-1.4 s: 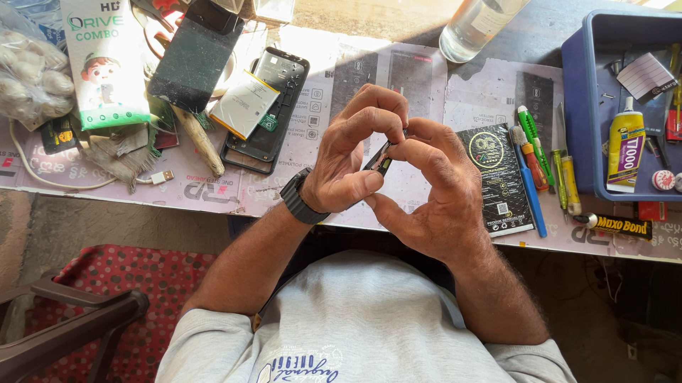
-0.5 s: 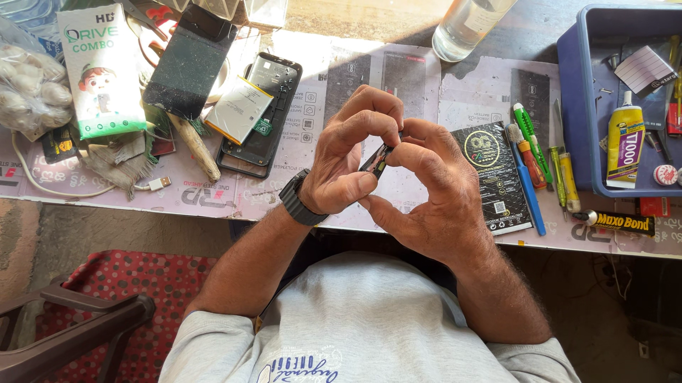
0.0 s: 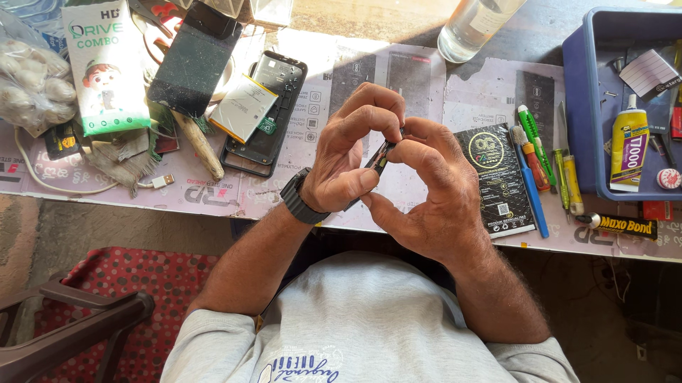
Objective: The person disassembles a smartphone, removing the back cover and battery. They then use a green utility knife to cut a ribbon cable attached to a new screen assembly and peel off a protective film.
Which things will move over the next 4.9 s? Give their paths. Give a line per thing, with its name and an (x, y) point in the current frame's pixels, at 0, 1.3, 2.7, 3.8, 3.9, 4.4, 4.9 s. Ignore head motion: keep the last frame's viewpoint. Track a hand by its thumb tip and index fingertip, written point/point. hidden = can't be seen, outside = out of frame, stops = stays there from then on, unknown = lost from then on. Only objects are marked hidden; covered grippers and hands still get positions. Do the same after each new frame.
phone chassis with orange flex cables: (379, 159) (446, 163) (397, 127) (391, 119) stops
left hand: (370, 176)/(391, 143) (393, 225)/(380, 164) (363, 179)/(376, 155) (362, 171)/(369, 147) (362, 170)/(368, 148) (359, 170)/(366, 147) (363, 173)/(364, 143)
right hand: (366, 193)/(388, 152) (509, 183)/(533, 119) (432, 103)/(442, 64) (383, 144)/(434, 56) (381, 148)/(433, 58) (376, 155)/(433, 59) (370, 163)/(429, 59)

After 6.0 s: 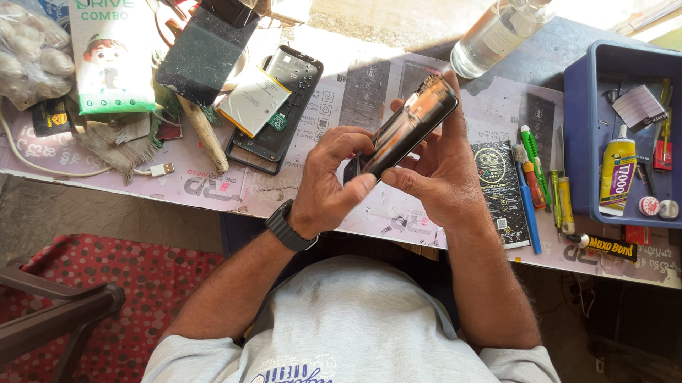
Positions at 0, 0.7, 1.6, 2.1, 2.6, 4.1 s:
phone chassis with orange flex cables: (403, 128) (399, 123) (390, 111) (379, 99) (368, 94) (364, 121)
screen assembly with orange ribbon cable: (412, 136) (412, 144) (415, 139) (412, 144) (462, 152) (477, 178)
left hand: (369, 181)/(371, 151) (363, 175)/(368, 142) (355, 166)/(365, 141) (355, 159)/(356, 131) (352, 151)/(352, 127) (420, 174)/(421, 190)
right hand: (385, 174)/(450, 76) (395, 173)/(453, 76) (407, 170)/(457, 77) (399, 178)/(447, 84) (452, 187)/(489, 101) (478, 220)/(503, 109)

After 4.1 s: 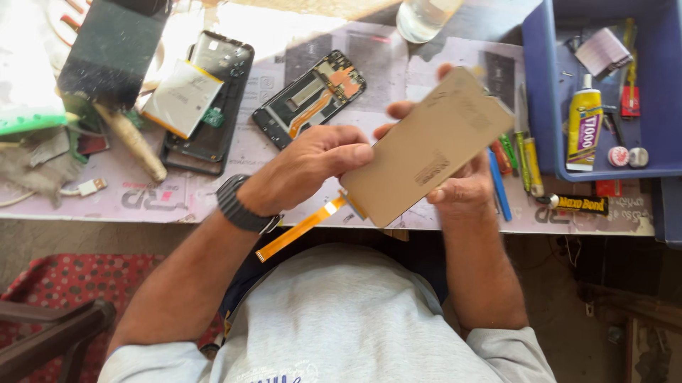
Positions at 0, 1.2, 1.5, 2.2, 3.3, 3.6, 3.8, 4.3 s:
screen assembly with orange ribbon cable: (426, 147) (350, 184) (347, 196) (352, 197) (364, 243) (362, 241) (365, 241) (360, 250)
green utility knife: (508, 151) (508, 151) (508, 151) (509, 79) (443, 175) (421, 180) (418, 178) (406, 172)
small blue protective film strip: hidden hidden hidden (360, 137) (354, 162) (348, 165) (348, 163) (347, 172)
left hand: (365, 151)/(373, 168) (321, 128)/(337, 120) (343, 138)/(352, 151) (360, 144)/(366, 148) (351, 176)/(368, 171) (350, 172)/(365, 170) (351, 170)/(365, 173) (346, 180)/(360, 174)
right hand: (430, 194)/(446, 66) (446, 163)/(456, 151) (512, 148)/(514, 138) (505, 106)/(514, 95) (450, 195)/(451, 177) (427, 202)/(428, 181) (421, 199)/(425, 182) (407, 198)/(415, 182)

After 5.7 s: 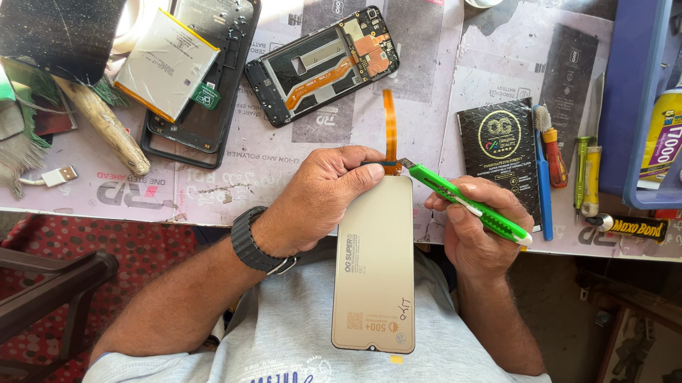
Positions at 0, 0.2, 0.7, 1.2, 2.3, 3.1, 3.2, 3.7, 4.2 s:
left hand: (379, 172)/(397, 169) (379, 172)/(396, 167) (379, 173)/(399, 171) (381, 170)/(399, 175) (382, 170)/(401, 178) (382, 175)/(399, 176) (382, 176)/(399, 177) (379, 177)/(400, 172) (381, 164)/(396, 183)

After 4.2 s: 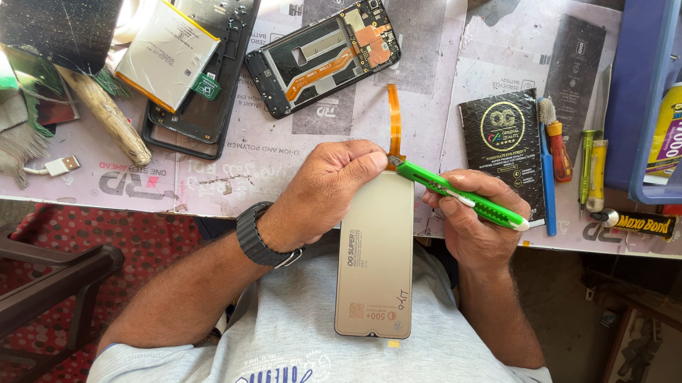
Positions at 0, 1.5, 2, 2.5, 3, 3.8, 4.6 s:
screen assembly with orange ribbon cable: (375, 253) (390, 250) (396, 248) (395, 247) (398, 236) (378, 230) (379, 276)
green utility knife: (460, 194) (496, 158) stops
small blue protective film strip: hidden (388, 154) (387, 157) (400, 155) (576, 82) (558, 18) (558, 18)
left hand: (381, 159)/(397, 177) (381, 166)/(398, 180) (386, 171)/(399, 170) (385, 171)/(402, 171) (382, 170)/(407, 151) (369, 157)/(380, 135) (376, 221)/(391, 196)
right hand: (450, 202)/(459, 180) (391, 171)/(399, 162) (393, 169)/(398, 166) (428, 153)/(432, 153) (610, 60)/(619, 64) (563, 114)/(631, 49) (430, 246)/(411, 191)

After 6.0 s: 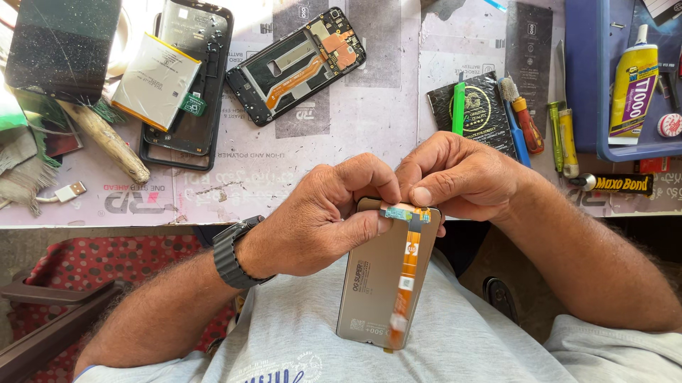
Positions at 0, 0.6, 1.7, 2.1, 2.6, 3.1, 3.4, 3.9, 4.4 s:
left hand: (386, 224)/(394, 209) (378, 214)/(388, 201) (374, 212)/(395, 199) (382, 208)/(392, 201) (374, 210)/(385, 210) (366, 210)/(381, 213) (364, 214)/(382, 211) (404, 193)/(408, 198) (397, 191)/(400, 198)
right hand: (422, 188)/(414, 208) (432, 223)/(415, 187) (423, 209)/(421, 198) (424, 211)/(426, 198) (421, 213)/(421, 203) (419, 217)/(417, 206) (421, 216)/(417, 206) (426, 214)/(425, 204) (411, 209)/(413, 195)

